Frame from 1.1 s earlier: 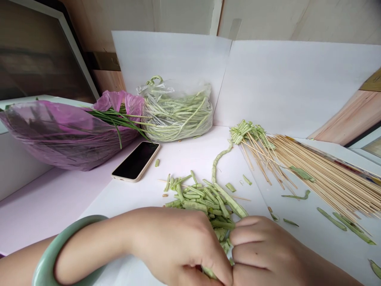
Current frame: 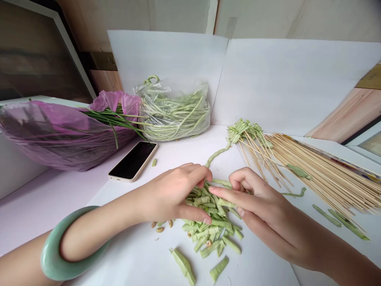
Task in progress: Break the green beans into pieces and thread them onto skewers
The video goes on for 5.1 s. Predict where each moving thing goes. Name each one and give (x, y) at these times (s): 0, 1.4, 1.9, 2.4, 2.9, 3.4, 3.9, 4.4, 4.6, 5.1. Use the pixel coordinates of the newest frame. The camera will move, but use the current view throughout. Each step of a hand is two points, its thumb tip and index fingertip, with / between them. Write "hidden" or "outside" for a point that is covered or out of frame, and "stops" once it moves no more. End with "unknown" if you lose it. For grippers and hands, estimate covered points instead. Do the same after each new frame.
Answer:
long green bean: (223, 184) (222, 202) (225, 191) (236, 209) (227, 233) (222, 201) (226, 198) stops
right hand: (244, 205)/(210, 193) (227, 261)/outside (249, 214)/(231, 216) (222, 216)/(218, 210) (220, 202)/(215, 211) (219, 205)/(218, 212) (218, 261)/(239, 284) (225, 262)/outside (234, 226)/(237, 240) (228, 201)/(210, 189)

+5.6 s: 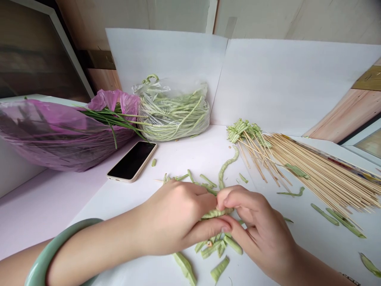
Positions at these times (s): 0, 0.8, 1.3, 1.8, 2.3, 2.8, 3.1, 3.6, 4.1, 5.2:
long green bean: (223, 191) (232, 190) (238, 189) (234, 200) (232, 211) (227, 199) (240, 180) (240, 193) (242, 195) (228, 213)
left hand: (232, 228)/(217, 222) outside/(178, 281) (206, 197)/(203, 198) (210, 194)/(211, 190) (228, 225)/(211, 210) (219, 204)/(211, 212) (224, 211)/(212, 210) (238, 284)/(198, 275) outside/(180, 273) (229, 232)/(214, 221)

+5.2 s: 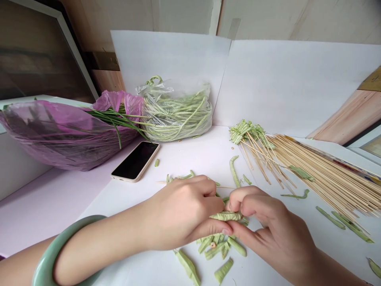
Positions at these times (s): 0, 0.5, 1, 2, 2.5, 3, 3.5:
long green bean: (232, 214) (243, 184) (244, 197) (236, 209) (232, 216) (241, 212) (241, 208)
left hand: (235, 233)/(218, 222) (233, 239)/(210, 242) (221, 285)/(192, 269) (228, 214)/(216, 215) (234, 228)/(214, 228) outside/(196, 283) (240, 285)/(216, 278)
right hand: (234, 215)/(233, 216) (229, 221)/(242, 246) (227, 254)/(245, 284) (226, 209)/(223, 194) (229, 215)/(232, 234) (217, 276)/outside (233, 252)/(267, 283)

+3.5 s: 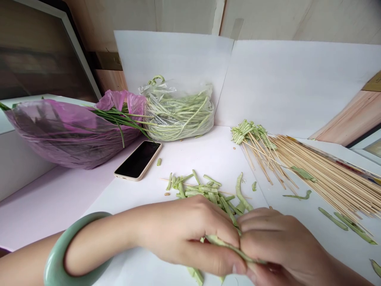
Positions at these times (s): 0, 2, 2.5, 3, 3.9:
long green bean: (245, 207) (258, 202) (237, 200) (237, 208) (254, 196)
left hand: (245, 282)/(221, 274) (225, 206)/(198, 219) (222, 209)/(209, 197) (233, 220)/(221, 219) (225, 201)/(208, 216)
right hand: (237, 250)/(271, 281) (285, 215)/(308, 244) (243, 207)/(224, 199) (235, 209)/(229, 203) (256, 197)/(247, 197)

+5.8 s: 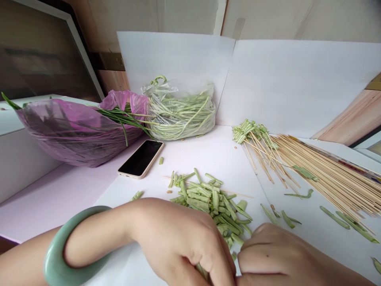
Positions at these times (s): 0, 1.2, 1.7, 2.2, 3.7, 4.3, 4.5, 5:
long green bean: hidden (247, 210) (259, 268) (268, 197) (249, 267) (265, 282) (249, 231) (245, 218)
right hand: (242, 283)/outside (237, 208)/(236, 208) (250, 275)/(274, 284) (248, 202)/(246, 208) (238, 249)/(269, 277) outside (253, 229)/(272, 249) (241, 211)/(258, 238)

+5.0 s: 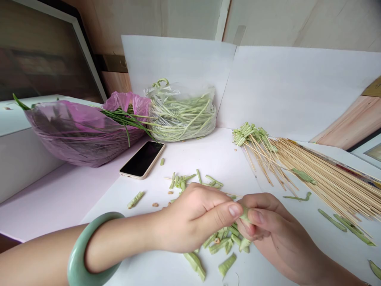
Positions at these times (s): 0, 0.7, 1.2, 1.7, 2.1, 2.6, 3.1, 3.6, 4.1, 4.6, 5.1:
long green bean: (245, 218) (249, 187) (235, 194) (234, 193) (230, 196) (234, 211) (270, 267) (237, 196) (235, 210) (279, 272) (237, 192)
left hand: (247, 213)/(229, 249) (221, 197)/(213, 188) (230, 194)/(221, 187) (230, 197)/(230, 194) (227, 193)/(225, 193) (246, 219)/(224, 216) outside/(202, 254) (219, 208)/(212, 197) (240, 217)/(232, 220) unknown
right hand: (241, 210)/(257, 237) (247, 179)/(246, 195) (234, 193)/(247, 213) (232, 194)/(247, 214) (226, 202)/(228, 212) (237, 209)/(231, 221) (247, 259)/(275, 281) (240, 196)/(218, 178) (235, 207)/(235, 202) (271, 284)/outside (241, 190)/(222, 182)

